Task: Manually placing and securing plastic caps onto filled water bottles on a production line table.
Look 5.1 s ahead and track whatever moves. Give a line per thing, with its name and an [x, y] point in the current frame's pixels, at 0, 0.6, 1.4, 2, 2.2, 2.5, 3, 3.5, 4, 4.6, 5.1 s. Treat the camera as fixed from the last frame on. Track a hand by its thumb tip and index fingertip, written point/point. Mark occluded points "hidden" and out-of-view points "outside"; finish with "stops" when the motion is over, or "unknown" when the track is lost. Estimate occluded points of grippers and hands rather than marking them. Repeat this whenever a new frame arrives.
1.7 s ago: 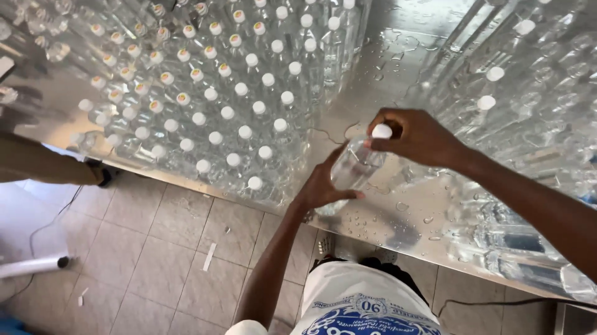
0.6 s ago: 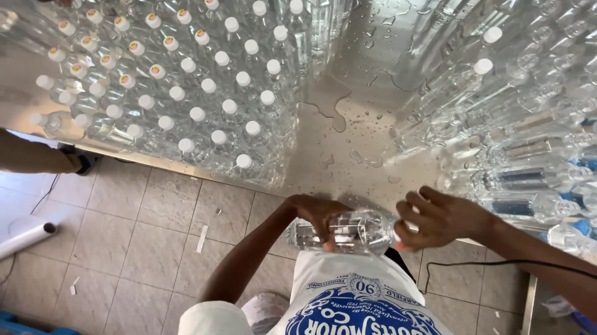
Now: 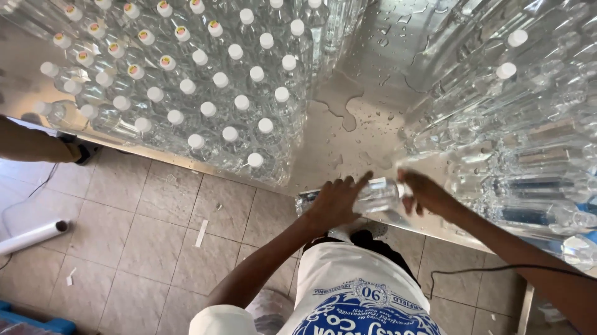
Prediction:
clear water bottle with white cap: [354, 198] [339, 56] [333, 48] stops
clear water bottle with white cap: [476, 73] [476, 73] [454, 64] [364, 171] [358, 180] [358, 177] [361, 171] [370, 181] [362, 208] [359, 210] [358, 156]
left hand: [360, 216]/[372, 174] [339, 199]/[314, 164] [342, 206]/[331, 182] [364, 188]/[358, 150] [362, 188]/[355, 170] [360, 185]/[355, 166] [360, 181]/[355, 157] [364, 204]/[368, 160] [346, 222]/[367, 184] [364, 231]/[368, 192] [368, 174]/[356, 135]
right hand: [400, 174]/[398, 189] [332, 31]/[342, 17] [452, 44]/[470, 40] [378, 120]/[378, 122] [396, 135]/[392, 135] [403, 151]/[398, 144] [402, 136]/[398, 123] [402, 157]/[404, 151] [411, 203]/[412, 175] [415, 175]/[414, 191] [383, 140]/[390, 139]

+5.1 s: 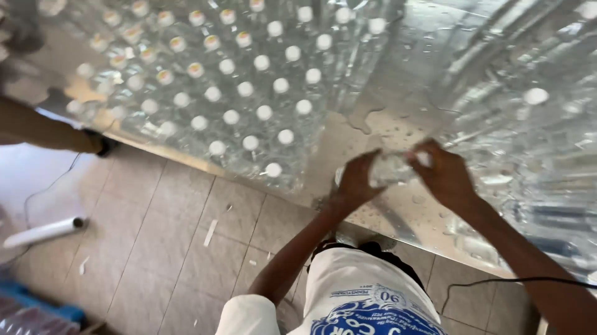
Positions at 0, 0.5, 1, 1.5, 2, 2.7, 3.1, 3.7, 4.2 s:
clear water bottle with white cap: [382, 172] [345, 87] stops
clear water bottle with white cap: [490, 124] [490, 124] [445, 130] [369, 184] [385, 216] [393, 222] [377, 243] [379, 246] [383, 186]
left hand: [390, 189]/[380, 149] [346, 114]/[351, 110] [386, 149]/[375, 129] [371, 210]/[374, 164] [378, 238]/[393, 194] [385, 245]/[394, 194] [373, 266]/[394, 220] [368, 265]/[393, 230] [387, 199]/[388, 163]
right hand: [409, 157]/[415, 156] [403, 90]/[409, 76] [457, 104]/[471, 97] [410, 164]/[406, 149] [433, 208]/[439, 206] [440, 221]/[440, 206] [426, 244]/[439, 231] [440, 238]/[437, 236] [473, 203]/[456, 238]

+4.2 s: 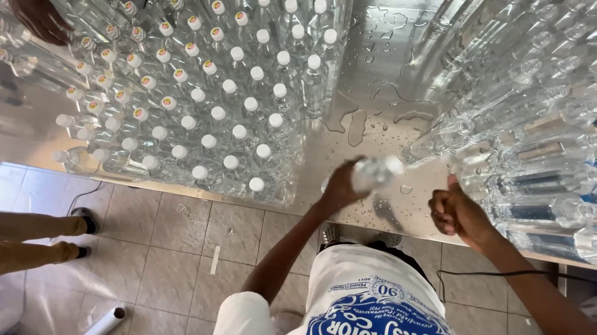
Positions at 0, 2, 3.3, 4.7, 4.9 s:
clear water bottle with white cap: [365, 177] [309, 118] stops
clear water bottle with white cap: hidden [468, 34] [361, 187] [373, 215] [367, 216]
left hand: [373, 190]/[366, 155] [469, 176]/[448, 146] [372, 192]/[370, 178] [362, 235]/[373, 197] [352, 235]/[382, 211]
right hand: [452, 177]/[443, 214] [482, 2]/outside [403, 149]/[393, 140] [417, 174]/[442, 197] [411, 200]/[421, 179]

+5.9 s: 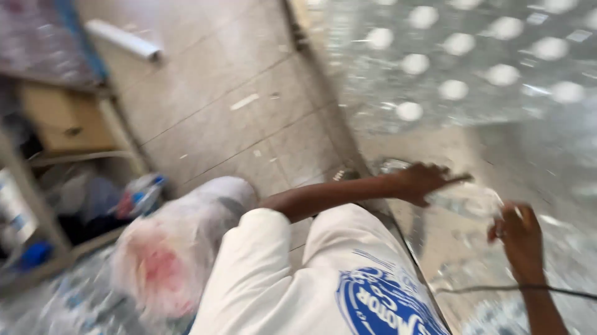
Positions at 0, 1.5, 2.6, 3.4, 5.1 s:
clear water bottle with white cap: [448, 195] [461, 116] stops
clear water bottle with white cap: hidden hidden [462, 233] [420, 223] [429, 127]
left hand: [430, 204]/[472, 174] [469, 204]/[466, 173] [445, 247]/[472, 220] [421, 242]/[440, 214] [438, 184]/[439, 178]

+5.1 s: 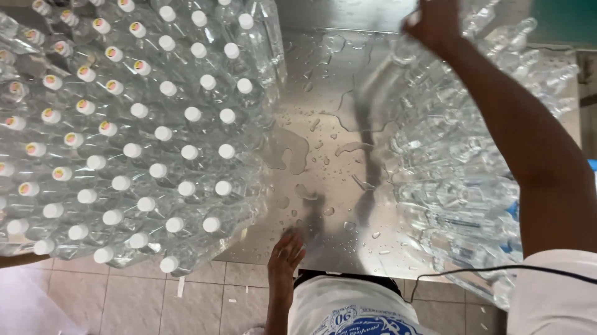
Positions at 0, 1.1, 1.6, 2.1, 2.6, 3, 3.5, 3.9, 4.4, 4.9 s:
clear water bottle with white cap: [390, 67] [330, 252] [331, 257] [313, 264] [317, 253] [298, 254] [245, 259] [236, 253] hidden hidden
uncapped clear water bottle: hidden hidden hidden hidden hidden hidden hidden [447, 221] [430, 239] outside
left hand: [287, 246]/[290, 234] [332, 287]/[350, 244] [326, 303]/[339, 254] [316, 303]/[334, 264] [314, 272]/[338, 249] [313, 272]/[287, 246] [251, 261]/[252, 249] [273, 271]/[250, 261] [330, 281]/[321, 266] [405, 308]/[390, 292]
right hand: [395, 33]/[407, 16] [383, 266]/[385, 246] [374, 279]/[377, 251] [369, 253]/[373, 270] [361, 249]/[361, 272] [298, 265]/[305, 253] [239, 280]/[238, 251] [426, 203]/[481, 192] [411, 240]/[436, 221] outside

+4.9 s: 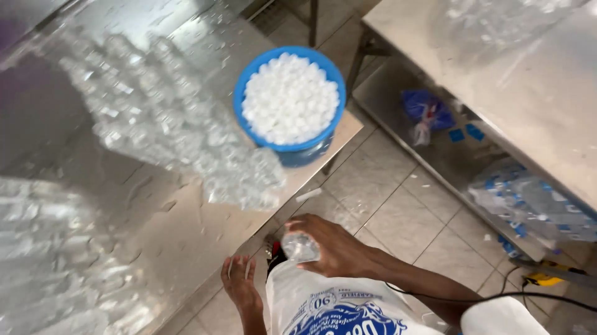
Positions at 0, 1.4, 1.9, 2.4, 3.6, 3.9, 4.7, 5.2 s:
handful of white bottle caps: hidden hidden [275, 107] [273, 103] [290, 116] [228, 207] [248, 239] [264, 220]
white plastic bottle cap: hidden hidden hidden hidden [318, 60] [266, 146] [258, 153] hidden
left hand: [238, 262]/[228, 260] [294, 98]/[266, 93] [290, 101]/[277, 95] [258, 99]/[262, 96] [274, 104]/[280, 100] [209, 203]/[215, 186] [232, 233]/[239, 227] [252, 212]/[258, 208]

